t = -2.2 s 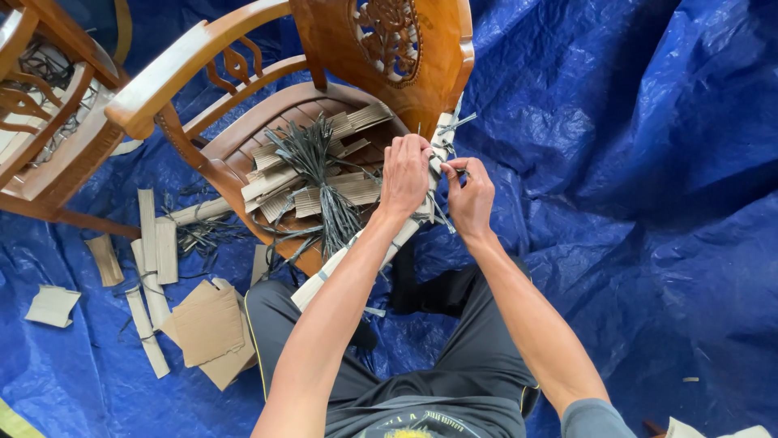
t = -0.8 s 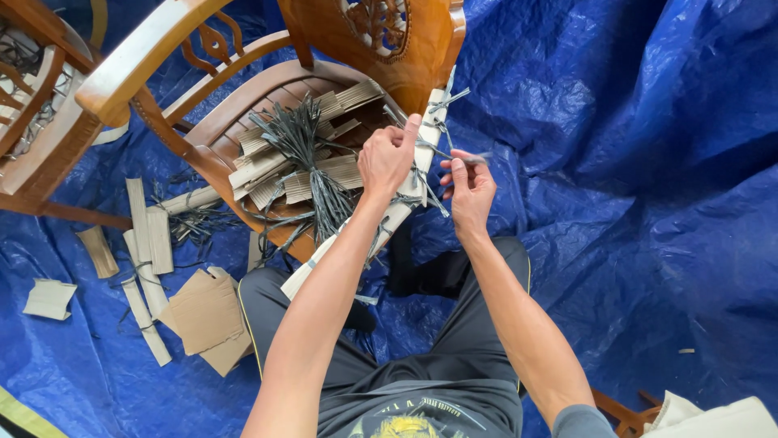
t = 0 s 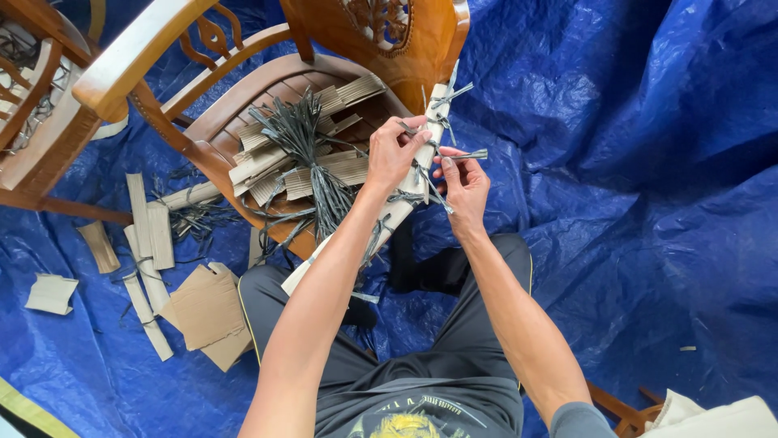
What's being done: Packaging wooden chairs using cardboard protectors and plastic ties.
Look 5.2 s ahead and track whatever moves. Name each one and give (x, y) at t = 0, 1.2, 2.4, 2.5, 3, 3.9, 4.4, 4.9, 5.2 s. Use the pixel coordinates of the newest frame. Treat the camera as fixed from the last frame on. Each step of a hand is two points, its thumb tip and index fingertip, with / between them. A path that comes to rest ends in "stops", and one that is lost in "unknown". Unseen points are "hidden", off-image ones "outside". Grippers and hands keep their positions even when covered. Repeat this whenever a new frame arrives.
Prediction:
single grey plastic tie: (434, 146) (434, 147) (425, 139) (426, 139) (427, 131) (421, 141) stops
left hand: (431, 134)/(424, 119) (420, 126)/(411, 132) (432, 145)/(426, 143) (431, 145)/(427, 143) (420, 125)/(428, 119) (422, 141)/(417, 129) (425, 141)/(428, 136) stops
right hand: (445, 158)/(441, 148) (437, 160)/(438, 148) (430, 143)/(431, 147) (431, 146)/(428, 145) (432, 136)/(426, 139) (428, 148)/(436, 141) stops

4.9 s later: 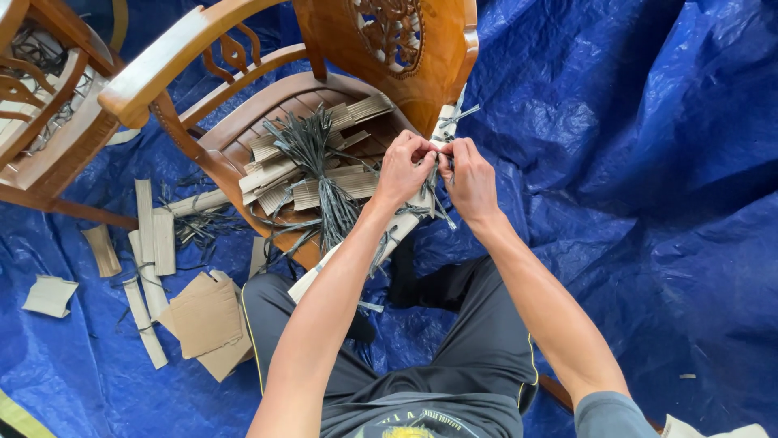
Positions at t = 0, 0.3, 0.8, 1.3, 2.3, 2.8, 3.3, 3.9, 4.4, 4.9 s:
bundle of grey plastic ties: (322, 178) (322, 178) (322, 178) (322, 178) (322, 178) (326, 164) (319, 171) outside outside outside
single grey plastic tie: (439, 151) (440, 147) (435, 154) (433, 164) (441, 167) stops
left hand: (434, 152)/(434, 147) (435, 151)/(440, 145) (431, 151)/(427, 147) (420, 141)/(420, 140) (268, 252)/(260, 243) (359, 191)/(349, 182) (335, 185)/(328, 173) (613, 436)/(638, 409) outside/(669, 413) (550, 359)/(558, 331)
right hand: (442, 154)/(447, 151) (442, 154)/(447, 151) (441, 156)/(447, 155) (444, 194)/(449, 199) (422, 287)/(423, 289) (420, 290)/(421, 291) (433, 289)/(432, 289) (667, 430)/(652, 371) outside outside

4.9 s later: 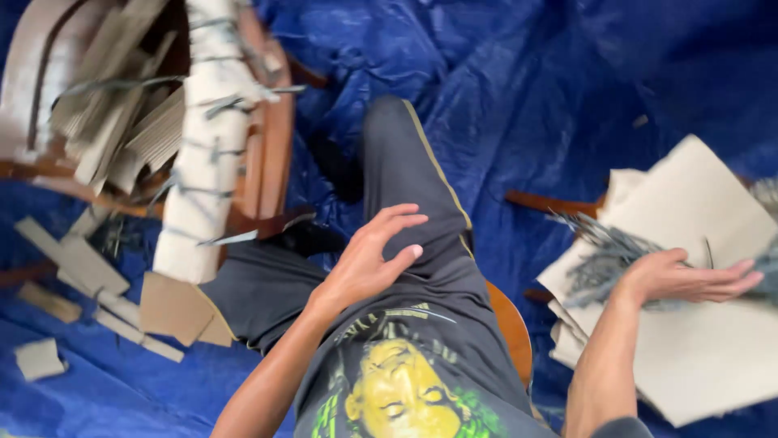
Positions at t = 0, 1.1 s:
left hand: (416, 252)/(422, 219) (225, 156)/(212, 123)
right hand: (678, 260)/(740, 263) (252, 138)/(246, 132)

